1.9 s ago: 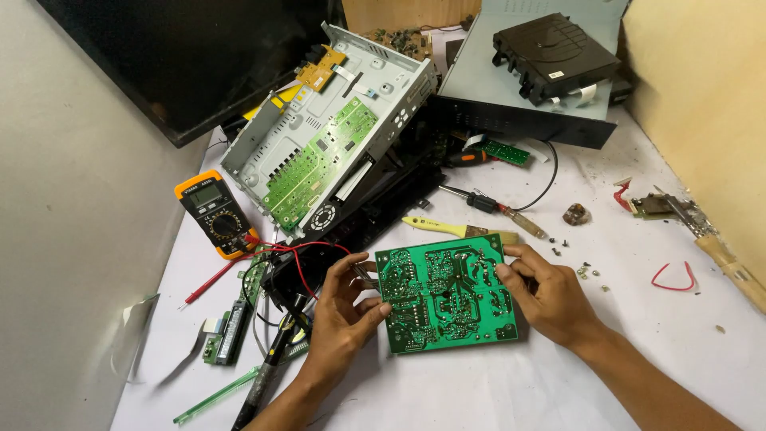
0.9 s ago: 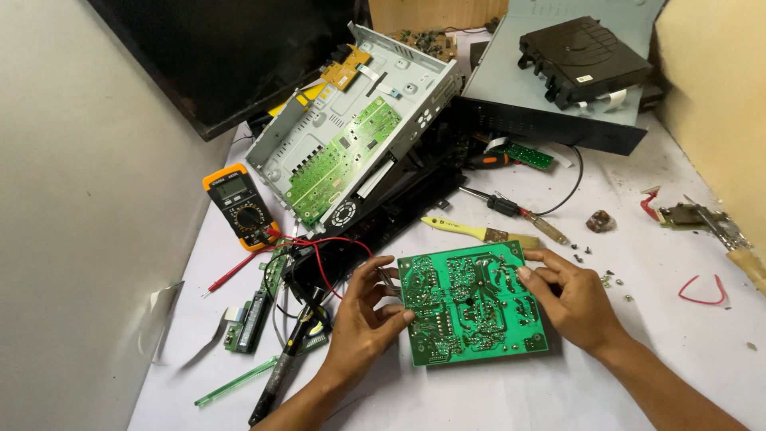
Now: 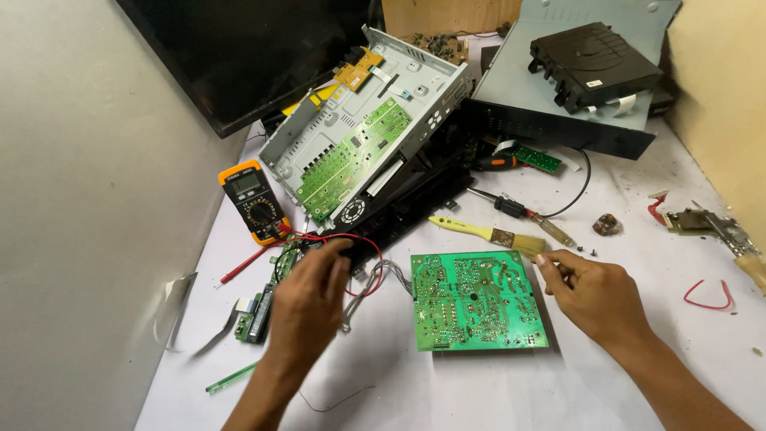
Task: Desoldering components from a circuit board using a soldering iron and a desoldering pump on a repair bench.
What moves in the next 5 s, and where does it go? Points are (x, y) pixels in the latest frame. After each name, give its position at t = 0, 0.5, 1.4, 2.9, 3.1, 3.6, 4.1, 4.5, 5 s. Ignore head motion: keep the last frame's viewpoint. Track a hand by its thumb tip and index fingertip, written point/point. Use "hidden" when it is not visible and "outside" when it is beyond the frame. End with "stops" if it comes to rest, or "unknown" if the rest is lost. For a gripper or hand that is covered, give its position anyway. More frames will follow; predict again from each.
black and yellow desoldering pump: (302, 344) (293, 351) (344, 309) (290, 254) (278, 252) (290, 255) (313, 265) (320, 261) (325, 274)
left hand: (346, 262)/(349, 244) (302, 352)/(292, 337) (301, 254)/(345, 307) (268, 227)/(288, 220) (262, 229)/(283, 222) (274, 230)/(290, 226) (286, 237)/(303, 234) (299, 244)/(325, 238) (308, 246)/(332, 269)
right hand: (544, 263)/(542, 263) (536, 270)/(537, 267) (533, 269)/(534, 266) (399, 342)/(399, 321) (384, 335)/(400, 329) (394, 319)/(393, 328) (614, 265)/(619, 261) (761, 275)/outside outside

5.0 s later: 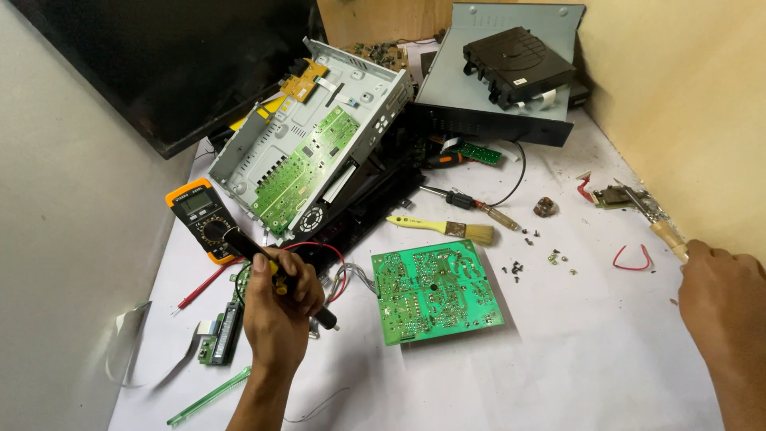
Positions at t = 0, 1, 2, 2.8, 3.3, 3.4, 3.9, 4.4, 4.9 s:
black and yellow desoldering pump: (281, 280) (298, 276) (341, 309) (515, 359) (538, 364) (541, 369) (373, 284) (271, 263) (321, 255)
soldering iron with wooden handle: (662, 230) (651, 181) (540, 217) (523, 278) (530, 280) (531, 293) (577, 191) (538, 181) (531, 193)
left hand: (264, 257)/(291, 277) (300, 264)/(307, 258) (356, 312)/(364, 304) (514, 334)/(557, 282) (540, 348)/(577, 297) (545, 352)/(583, 301) (392, 294)/(390, 256) (257, 256)/(280, 261) (310, 247)/(324, 250)
right hand: (690, 268)/(693, 264) (682, 226)/(693, 192) (586, 252)/(604, 225) (567, 323)/(602, 298) (603, 345)/(588, 324) (583, 341)/(595, 290) (622, 195)/(606, 202) (568, 186)/(555, 191) (565, 204)/(557, 220)

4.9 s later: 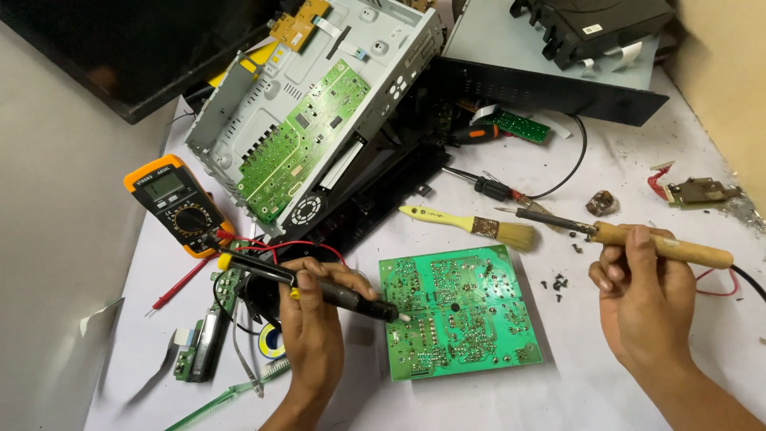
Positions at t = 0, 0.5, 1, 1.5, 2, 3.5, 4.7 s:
black and yellow desoldering pump: (312, 287) (248, 297) (285, 317) (280, 307) (369, 241) (415, 251) (404, 247)
soldering iron with wooden handle: (613, 235) (615, 253) (739, 233) (643, 276) (620, 288) (605, 294) (638, 252)
left hand: (298, 278)/(318, 278) (113, 307)/(236, 318) (193, 324)/(279, 334) (260, 307)/(280, 326) (379, 244)/(372, 233) (426, 252)/(418, 236) (403, 240)/(393, 228)
right hand: (640, 227)/(624, 246) (647, 248)/(641, 260) outside (671, 268)/(670, 277) (646, 277)/(648, 284) (626, 279)/(637, 291) (672, 256)/(670, 250)

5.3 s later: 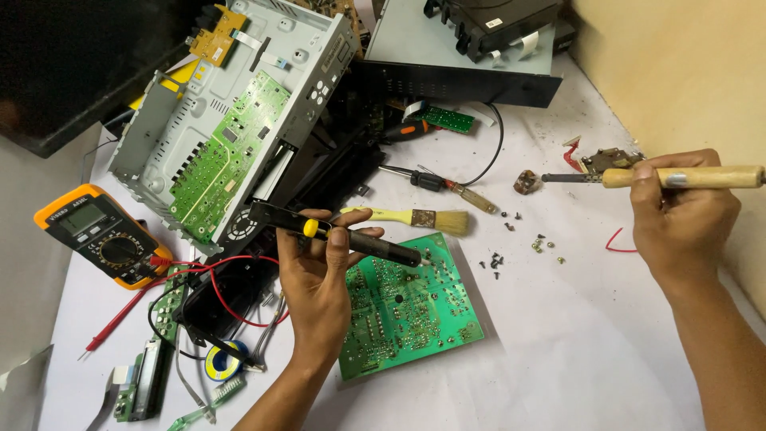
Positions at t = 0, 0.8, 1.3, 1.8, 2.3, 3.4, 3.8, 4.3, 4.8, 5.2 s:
black and yellow desoldering pump: (337, 236) (340, 235) (339, 234) (342, 233) (342, 234) (345, 233) (349, 236) (355, 239) (359, 241) (344, 244)
soldering iron with wooden handle: (620, 178) (629, 169) (556, 235) (538, 243) (534, 246) (534, 248) (534, 248) (532, 249) (533, 249) (548, 241)
left hand: (336, 230)/(327, 218) (337, 229)/(328, 217) (338, 226)/(328, 216) (341, 226)/(328, 207) (343, 225)/(330, 209) (346, 227)/(336, 217) (353, 232)/(342, 217) (362, 237)/(349, 220) (373, 242)/(357, 226) (353, 247)/(343, 234)
right hand: (647, 167)/(651, 174) (661, 161)/(664, 165) (566, 225)/(577, 224) (546, 235)/(558, 235) (542, 238)/(554, 238) (542, 243)/(553, 241) (541, 243)/(553, 240) (540, 245)/(553, 241) (541, 245)/(551, 242) (556, 235)/(568, 234)

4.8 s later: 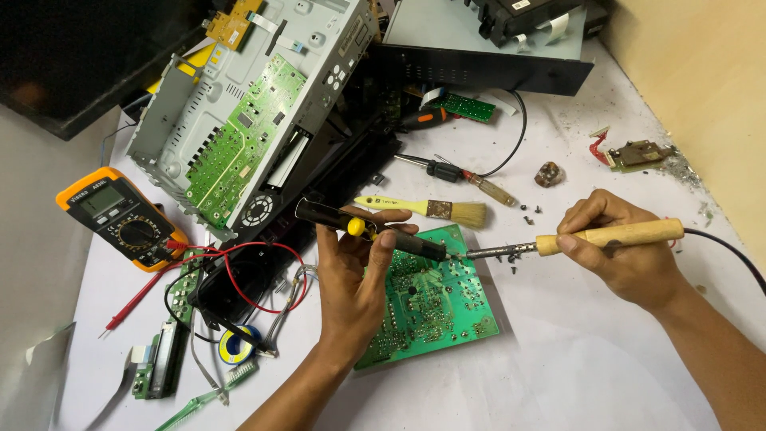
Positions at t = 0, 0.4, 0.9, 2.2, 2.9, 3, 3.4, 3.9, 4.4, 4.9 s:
black and yellow desoldering pump: (373, 231) (359, 233) (261, 217) (275, 238) (327, 214) (324, 213) (323, 251) (337, 272) (340, 275) (359, 287)
soldering iron with wooden handle: (553, 244) (569, 236) (572, 228) (569, 229) (602, 223) (599, 222) (608, 220) stops
left hand: (389, 232)/(372, 215) (368, 237)/(358, 223) (178, 209)/(250, 204) (237, 224)/(270, 225) (335, 214)/(320, 205) (334, 214)/(317, 206) (356, 278)/(334, 251) (370, 310)/(350, 270) (359, 301)/(347, 272) (363, 311)/(364, 281)
right hand: (562, 240)/(573, 237) (579, 231)/(592, 230) (586, 219)/(599, 220) (582, 222)/(591, 220) (639, 212)/(628, 221) (634, 212)/(625, 221) (650, 207)/(640, 217) (646, 208)/(639, 218) (645, 208)/(638, 216) (640, 211)/(637, 218)

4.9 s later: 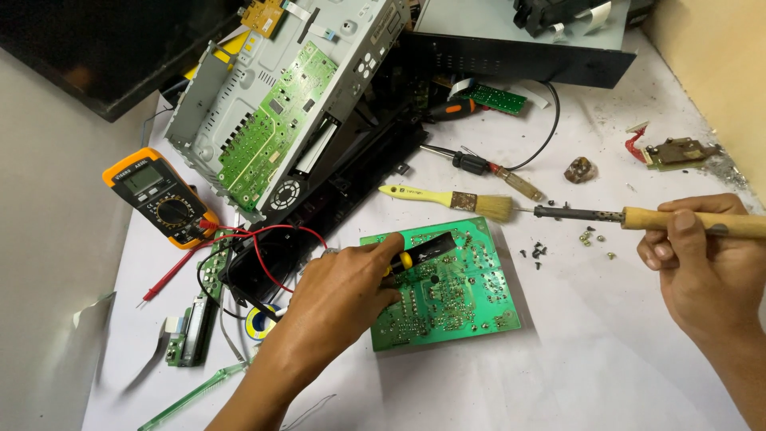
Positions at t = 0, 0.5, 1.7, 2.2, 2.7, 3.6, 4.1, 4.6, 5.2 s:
black and yellow desoldering pump: (381, 273) (370, 260) (375, 281) (311, 267) (369, 201) (412, 193) (397, 189) (403, 192) (408, 194)
soldering iron with wooden handle: (640, 218) (640, 219) (642, 217) (641, 217) (617, 244) (600, 248) stops
left hand: (384, 296)/(386, 267) (389, 273)/(376, 257) (388, 289)/(379, 285) (329, 278)/(329, 272) (373, 202)/(390, 201) (428, 198)/(423, 187) (407, 189)/(406, 180) (413, 191)/(411, 182) (417, 194)/(415, 186)
right hand: (678, 208)/(674, 216) (682, 209)/(674, 214) (686, 206)/(675, 214) (686, 207)/(675, 212) (648, 234)/(644, 237) (625, 239)/(627, 242) stops

